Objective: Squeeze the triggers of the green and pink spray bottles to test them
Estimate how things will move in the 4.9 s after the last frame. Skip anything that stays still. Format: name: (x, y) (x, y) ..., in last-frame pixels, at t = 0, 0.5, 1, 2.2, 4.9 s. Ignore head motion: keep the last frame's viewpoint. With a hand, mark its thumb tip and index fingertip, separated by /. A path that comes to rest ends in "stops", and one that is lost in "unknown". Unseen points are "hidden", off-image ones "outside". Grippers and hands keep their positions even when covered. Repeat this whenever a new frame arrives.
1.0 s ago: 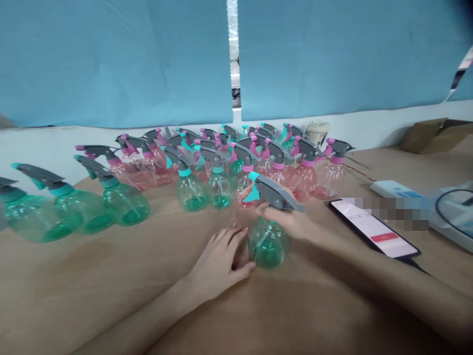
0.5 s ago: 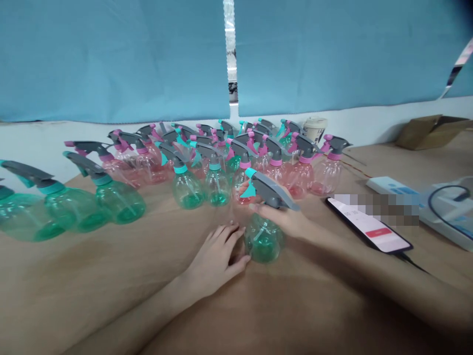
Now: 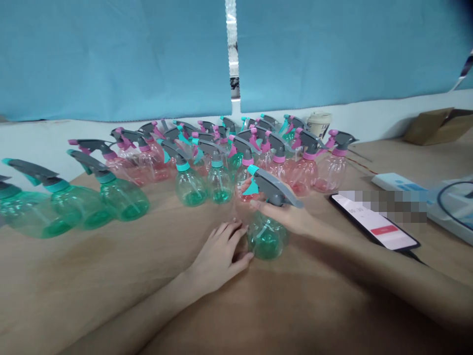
right hand: (254, 204)/(249, 196) (252, 209)/(252, 209) (253, 215)/(255, 211) (262, 211)/(260, 213) (259, 211)/(245, 192)

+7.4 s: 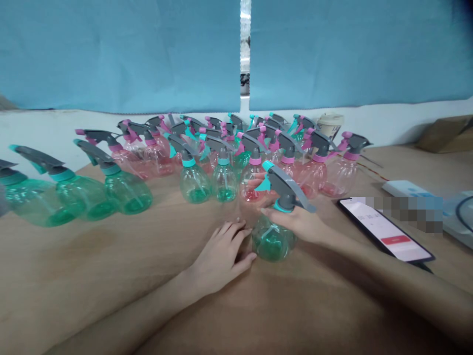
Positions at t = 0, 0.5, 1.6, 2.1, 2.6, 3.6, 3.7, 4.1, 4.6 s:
right hand: (266, 210)/(261, 213) (269, 210)/(261, 200) (264, 212)/(258, 209) (265, 212)/(257, 212) unknown

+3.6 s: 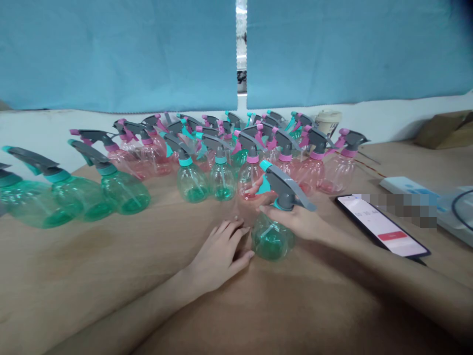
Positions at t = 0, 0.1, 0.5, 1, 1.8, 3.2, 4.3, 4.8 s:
green spray bottle: (276, 217) (276, 217) (277, 217) (274, 215) (184, 221) (158, 186) (156, 179) (156, 179)
left hand: (252, 254)/(251, 231) (251, 254)/(251, 231) (251, 254)/(250, 231) (252, 253)/(251, 230) (187, 258)/(165, 222) (139, 232)/(139, 218) (141, 228)/(139, 215) (146, 233)/(145, 219)

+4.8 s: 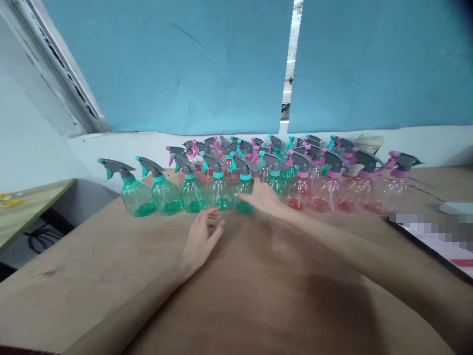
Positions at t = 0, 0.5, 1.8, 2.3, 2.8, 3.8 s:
green spray bottle: (245, 185) (299, 243) hidden (349, 215) (345, 214) (345, 214)
left hand: (221, 222)/(219, 211) (313, 286)/(289, 229) (310, 256)/(306, 225) (309, 255)/(303, 227) stops
right hand: (236, 193)/(254, 180) (307, 262)/(302, 225) unknown

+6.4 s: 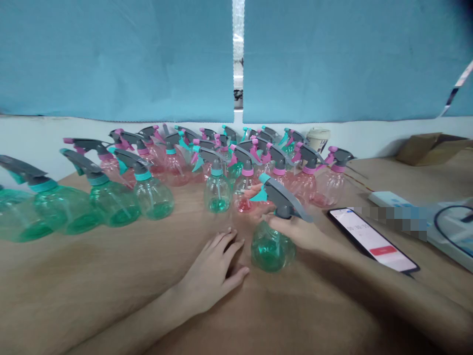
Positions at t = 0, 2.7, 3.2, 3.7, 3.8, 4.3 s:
right hand: (267, 219)/(253, 203) (266, 217)/(257, 205) (266, 217)/(258, 208) (272, 219)/(260, 208) (272, 220)/(266, 212) unknown

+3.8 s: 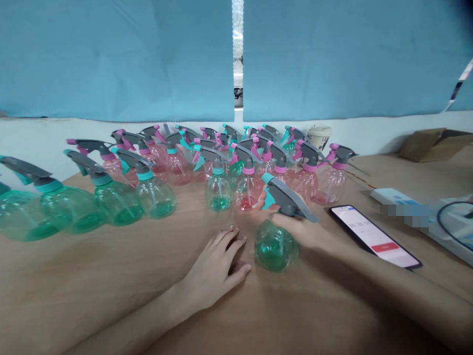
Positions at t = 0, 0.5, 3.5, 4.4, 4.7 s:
green spray bottle: (280, 226) hidden (256, 231) (177, 210) (178, 196)
left hand: (248, 268)/(245, 240) (248, 268)/(246, 240) (249, 274)/(238, 232) (183, 239)/(164, 206) (176, 243)/(174, 218)

